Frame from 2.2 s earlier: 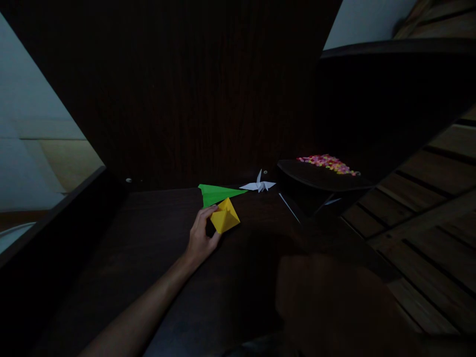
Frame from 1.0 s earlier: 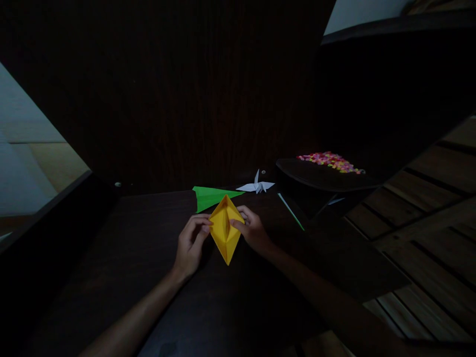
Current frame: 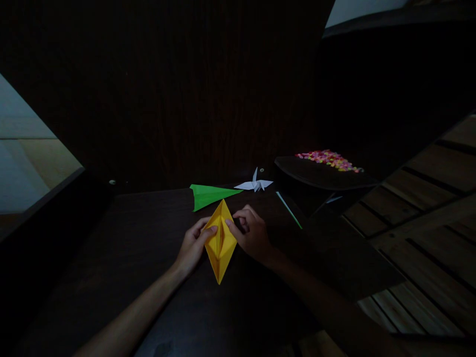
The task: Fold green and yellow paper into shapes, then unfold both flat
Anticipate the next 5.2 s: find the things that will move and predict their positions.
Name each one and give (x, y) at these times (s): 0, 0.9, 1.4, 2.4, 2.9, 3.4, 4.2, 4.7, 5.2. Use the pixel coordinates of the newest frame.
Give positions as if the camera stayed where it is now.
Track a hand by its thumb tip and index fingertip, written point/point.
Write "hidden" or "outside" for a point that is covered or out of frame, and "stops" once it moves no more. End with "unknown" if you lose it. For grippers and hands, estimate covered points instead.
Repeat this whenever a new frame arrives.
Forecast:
yellow origami paper: (221, 239) (223, 241) (223, 241) (219, 233) (219, 228) (221, 226) (217, 233) (219, 227) (221, 227)
left hand: (217, 227)/(219, 220) (223, 228)/(222, 219) (220, 226)/(224, 222) (218, 224)/(217, 219) (216, 224)/(215, 215) (212, 230)/(213, 213) (206, 221)/(210, 214) stops
right hand: (229, 221)/(231, 220) (230, 217)/(231, 224) (232, 217)/(238, 221) (225, 224)/(237, 231) (225, 225)/(234, 236) (226, 228)/(237, 237) (235, 228)/(237, 231) (231, 221)/(234, 222) (229, 225)/(223, 216)

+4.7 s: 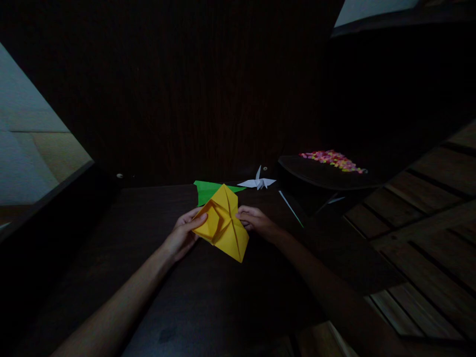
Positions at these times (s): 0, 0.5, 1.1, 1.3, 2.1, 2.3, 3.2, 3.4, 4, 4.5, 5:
yellow origami paper: (222, 222) (225, 222) (228, 211) (227, 212) (234, 212) (236, 212) (235, 210) (233, 209) (232, 225) (234, 213) (223, 206)
left hand: (210, 217)/(214, 209) (211, 216)/(215, 210) (208, 229)/(202, 211) (216, 233)/(222, 221) (211, 230)/(218, 228) (210, 235)/(218, 232) (202, 232)/(208, 230) (199, 230)/(206, 227) (213, 241)/(211, 233) (201, 216)/(201, 218) (180, 198)/(180, 204)
right hand: (234, 216)/(237, 218) (232, 221)/(226, 212) (237, 210)/(237, 202) (236, 210)/(235, 203) (240, 205)/(237, 201) (242, 203)/(242, 200) (251, 198)/(248, 195) (251, 199)/(249, 195) (242, 208)/(239, 204) (250, 201)/(248, 198) (248, 202)/(247, 198)

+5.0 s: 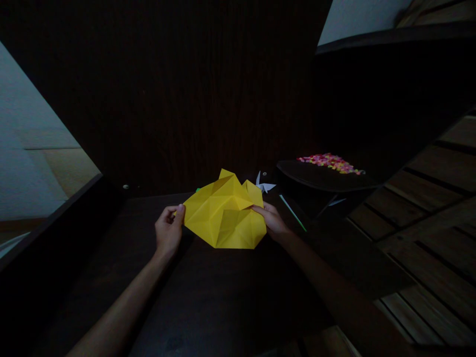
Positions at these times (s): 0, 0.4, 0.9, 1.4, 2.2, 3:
yellow origami paper: (225, 212) (228, 220) (220, 239) (220, 240) (214, 241) (213, 246)
left hand: (183, 206)/(184, 212) (192, 212)/(186, 205) (202, 212)/(200, 209) (198, 212)/(195, 213) (184, 217)/(176, 203) (215, 238)/(207, 217)
right hand: (249, 207)/(248, 203) (247, 207)/(246, 203) (237, 220)/(232, 217) (238, 220)/(234, 216) (246, 221)/(247, 216) (212, 239)/(217, 216)

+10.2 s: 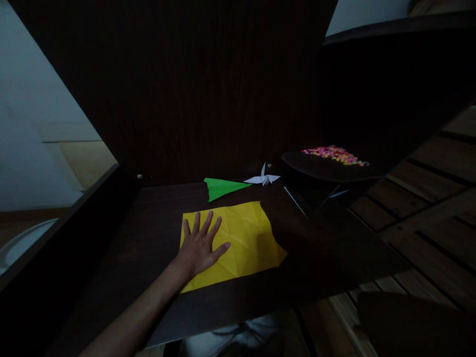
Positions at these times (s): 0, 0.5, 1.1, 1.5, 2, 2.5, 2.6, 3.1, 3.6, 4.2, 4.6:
yellow origami paper: (229, 243) (226, 243) (229, 243) (227, 243) (228, 243) (228, 243) (228, 243) (202, 227) (160, 203) (154, 229) (149, 226)
left hand: (228, 244)/(221, 218) (220, 231)/(212, 213) (198, 214)/(189, 204) (200, 219)/(196, 210) (201, 219)/(196, 210) (178, 211)/(177, 214) (187, 220)/(181, 221) (169, 207)/(167, 211) (147, 244)/(170, 226) (164, 204)/(158, 196) (177, 200)/(169, 192)

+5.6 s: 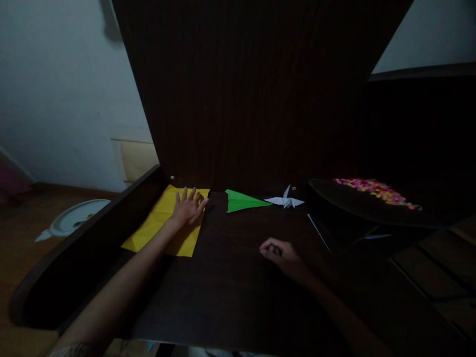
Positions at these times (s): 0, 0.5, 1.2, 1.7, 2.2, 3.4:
green paper airplane: (243, 201) (243, 201) (240, 201) (238, 206) (251, 205) (246, 230)
left hand: (206, 202)/(202, 197) (239, 222)/(235, 214) (201, 203)/(197, 193) (199, 209)/(193, 198) (228, 208)/(222, 197) (245, 228)/(236, 224)
right hand: (262, 250)/(261, 253) (262, 233)/(260, 233) (254, 216)/(249, 206) (251, 212)/(247, 212) (259, 211)/(260, 215) (258, 232)/(257, 235)

